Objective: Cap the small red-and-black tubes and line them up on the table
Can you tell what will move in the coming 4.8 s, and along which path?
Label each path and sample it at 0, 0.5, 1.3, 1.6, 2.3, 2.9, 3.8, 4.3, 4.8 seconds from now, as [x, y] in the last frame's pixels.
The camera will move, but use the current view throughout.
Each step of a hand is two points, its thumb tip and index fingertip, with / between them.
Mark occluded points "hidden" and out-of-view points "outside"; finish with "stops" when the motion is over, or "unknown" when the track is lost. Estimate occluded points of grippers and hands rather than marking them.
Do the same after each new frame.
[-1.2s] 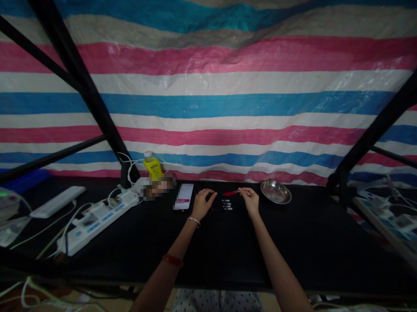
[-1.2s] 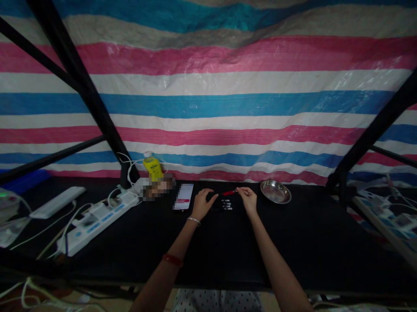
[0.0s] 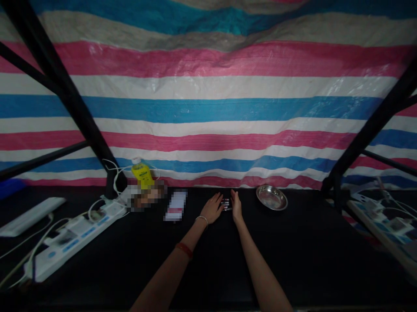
left hand: [224, 205]/[224, 196] [223, 202]/[225, 195] [220, 201]/[220, 195] [219, 204]/[219, 197] [216, 201]/[217, 197] [212, 203]/[215, 198] [211, 202]/[212, 200] [211, 199]/[210, 200] [215, 202]/[214, 199]
right hand: [237, 193]/[231, 189] [230, 195]/[228, 189] [235, 196]/[233, 190] [236, 196]/[232, 190] [238, 199]/[235, 193] [229, 200]/[231, 195] [233, 209]/[234, 200] [232, 207]/[232, 202] [232, 208]/[230, 202]

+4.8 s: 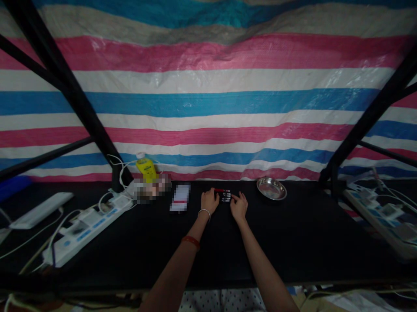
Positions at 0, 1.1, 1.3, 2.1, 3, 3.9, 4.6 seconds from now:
right hand: [234, 199]/[232, 194] [233, 199]/[231, 191] [233, 199]/[231, 190] [233, 197]/[233, 191] [234, 196]/[234, 192] [224, 206]/[225, 202] [228, 196]/[227, 196]

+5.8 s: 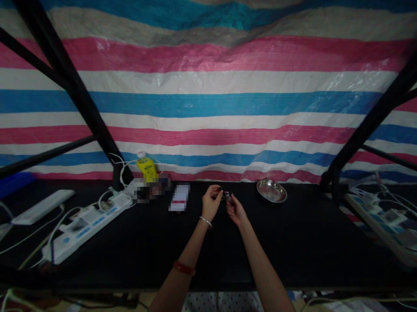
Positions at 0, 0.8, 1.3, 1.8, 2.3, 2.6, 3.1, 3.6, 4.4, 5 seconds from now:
black pen-like tube: [225, 195] [223, 199] [220, 205] [221, 205] [222, 205] hidden hidden hidden [222, 203] [223, 197]
left hand: [222, 191]/[221, 188] [220, 199]/[219, 196] [215, 207]/[217, 202] [214, 207]/[217, 204] [226, 205]/[228, 198] [234, 205]/[238, 204] [236, 204]/[239, 204] [235, 205]/[237, 202] [217, 200]/[214, 197] [217, 199]/[217, 194]
right hand: [231, 194]/[228, 199] [234, 196]/[232, 196] [238, 196]/[237, 194] [235, 197]/[236, 198] [235, 200]/[233, 202] [239, 200]/[236, 202] [244, 198]/[244, 196] [241, 201]/[240, 198] [230, 202]/[230, 201] [232, 200]/[231, 196]

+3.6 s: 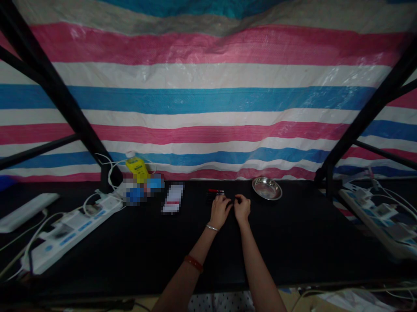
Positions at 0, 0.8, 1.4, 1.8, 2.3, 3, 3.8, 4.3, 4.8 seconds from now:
left hand: [230, 204]/[232, 201] [212, 199]/[209, 197] [212, 199]/[212, 193] [217, 203]/[218, 194] [217, 204]/[220, 194] [213, 203]/[216, 196] [218, 198]/[217, 194] [225, 201]/[217, 192] [225, 202]/[216, 192]
right hand: [236, 200]/[235, 197] [225, 201]/[225, 200] [226, 199]/[226, 195] [228, 199]/[230, 198] [223, 201]/[221, 200] [221, 203]/[219, 200] [244, 190]/[240, 189] [237, 196]/[234, 193] [231, 198]/[234, 193]

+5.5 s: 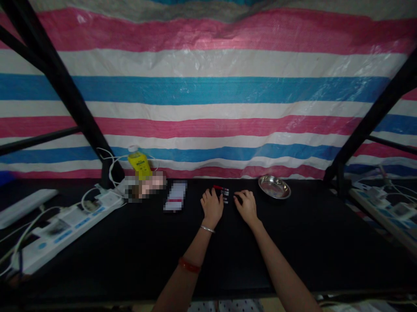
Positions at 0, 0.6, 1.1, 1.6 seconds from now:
black pen-like tube: [223, 198] [223, 198] [223, 197] [228, 190]
left hand: [220, 194]/[214, 188] [218, 196]/[213, 191] [217, 195]/[214, 189] [223, 193]/[223, 184]

